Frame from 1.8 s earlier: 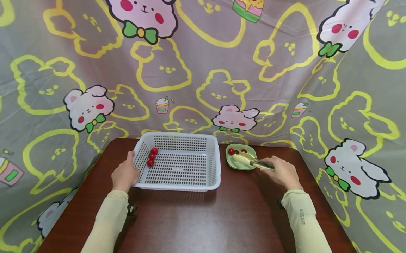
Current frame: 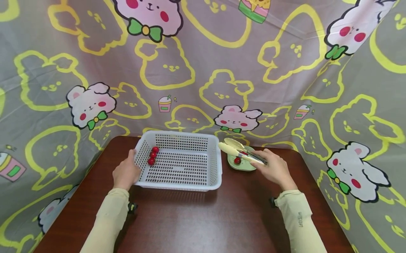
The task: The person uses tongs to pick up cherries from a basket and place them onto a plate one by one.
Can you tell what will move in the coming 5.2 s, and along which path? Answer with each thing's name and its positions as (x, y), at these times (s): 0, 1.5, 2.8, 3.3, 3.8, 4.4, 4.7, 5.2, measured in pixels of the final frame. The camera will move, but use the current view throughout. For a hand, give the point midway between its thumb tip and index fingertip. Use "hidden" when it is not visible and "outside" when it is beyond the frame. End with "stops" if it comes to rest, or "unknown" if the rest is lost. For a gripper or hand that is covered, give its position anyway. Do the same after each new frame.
yellow-tipped tongs: (241, 152) (173, 156) (165, 160) (169, 158) (174, 156) (178, 155) (180, 155) (183, 155)
red cherry tomato: (151, 162) (151, 162) (151, 164) (152, 162) (157, 159) (161, 158) (163, 158) (166, 156)
right hand: (251, 158) (182, 156) (174, 161) (178, 159) (183, 157) (188, 157) (190, 157) (193, 156)

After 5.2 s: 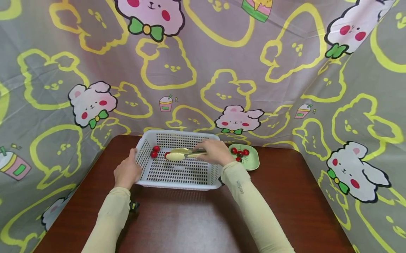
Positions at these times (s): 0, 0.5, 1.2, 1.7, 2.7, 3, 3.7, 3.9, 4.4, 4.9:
yellow-tipped tongs: (184, 154) (186, 153) (191, 151) (198, 151) (216, 149) (223, 148) (238, 148) (243, 150) (251, 152) (258, 158)
red cherry tomato: (167, 155) (169, 154) (172, 151) (179, 149) (195, 146) (202, 144) (216, 142) (221, 142) (231, 145) hidden
right hand: (194, 155) (196, 154) (201, 153) (209, 152) (227, 152) (233, 151) (249, 153) (253, 153) (262, 157) (268, 162)

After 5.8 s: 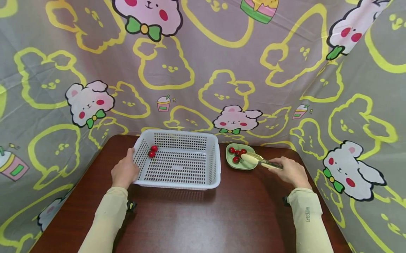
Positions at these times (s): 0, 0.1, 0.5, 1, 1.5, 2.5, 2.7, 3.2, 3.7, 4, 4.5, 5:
yellow-tipped tongs: (259, 161) (259, 161) (259, 161) (259, 161) (258, 157) (229, 146) (224, 146) (202, 144) (182, 146) (171, 150) (164, 153) (165, 154)
right hand: (269, 166) (269, 167) (269, 167) (268, 167) (269, 163) (242, 152) (236, 151) (214, 147) (193, 147) (181, 150) (172, 153) (172, 155)

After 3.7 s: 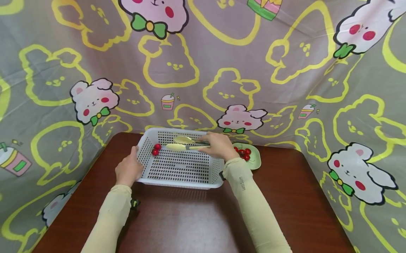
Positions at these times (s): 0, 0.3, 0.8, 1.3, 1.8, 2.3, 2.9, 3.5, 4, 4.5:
yellow-tipped tongs: (186, 145) (174, 149) (168, 151) (169, 152) (171, 150) (180, 148) (191, 148) (202, 149) (209, 149) (218, 150)
red cherry tomato: (155, 153) (155, 153) (155, 153) (155, 152) (156, 150) (165, 147) (175, 145) (184, 144) (191, 144) (199, 144)
right hand: (197, 146) (185, 149) (176, 152) (175, 153) (179, 151) (188, 150) (200, 150) (211, 151) (219, 152) (228, 154)

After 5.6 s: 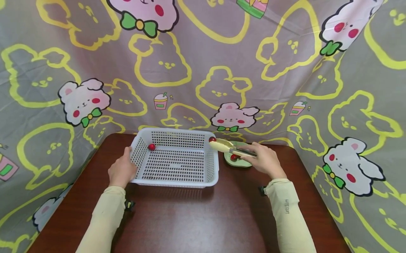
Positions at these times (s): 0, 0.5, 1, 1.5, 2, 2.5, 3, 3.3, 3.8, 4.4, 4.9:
yellow-tipped tongs: (231, 148) (238, 149) (241, 151) (243, 153) (244, 154) (243, 155) (244, 155) (244, 156) (244, 157) (245, 157) (245, 153)
red cherry tomato: (212, 140) (220, 141) (224, 142) (227, 145) (228, 147) (228, 148) (228, 149) hidden hidden hidden (229, 155)
right hand: (240, 153) (248, 154) (251, 156) (253, 157) stops

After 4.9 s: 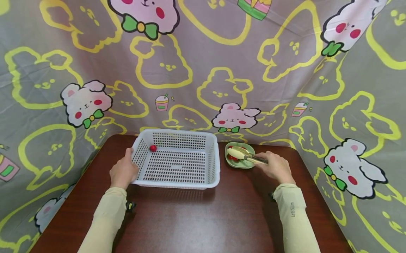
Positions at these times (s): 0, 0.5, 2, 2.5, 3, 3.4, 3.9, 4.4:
yellow-tipped tongs: (246, 155) (232, 148) (169, 150) (164, 151) (164, 150) (165, 149) (172, 146) (183, 146)
red cherry tomato: (153, 148) (153, 148) (153, 148) (153, 148) (152, 149) (152, 147) (157, 143) (166, 142)
right hand: (255, 160) (242, 154) (177, 149) (171, 151) (172, 152) (173, 150) (180, 147) (192, 148)

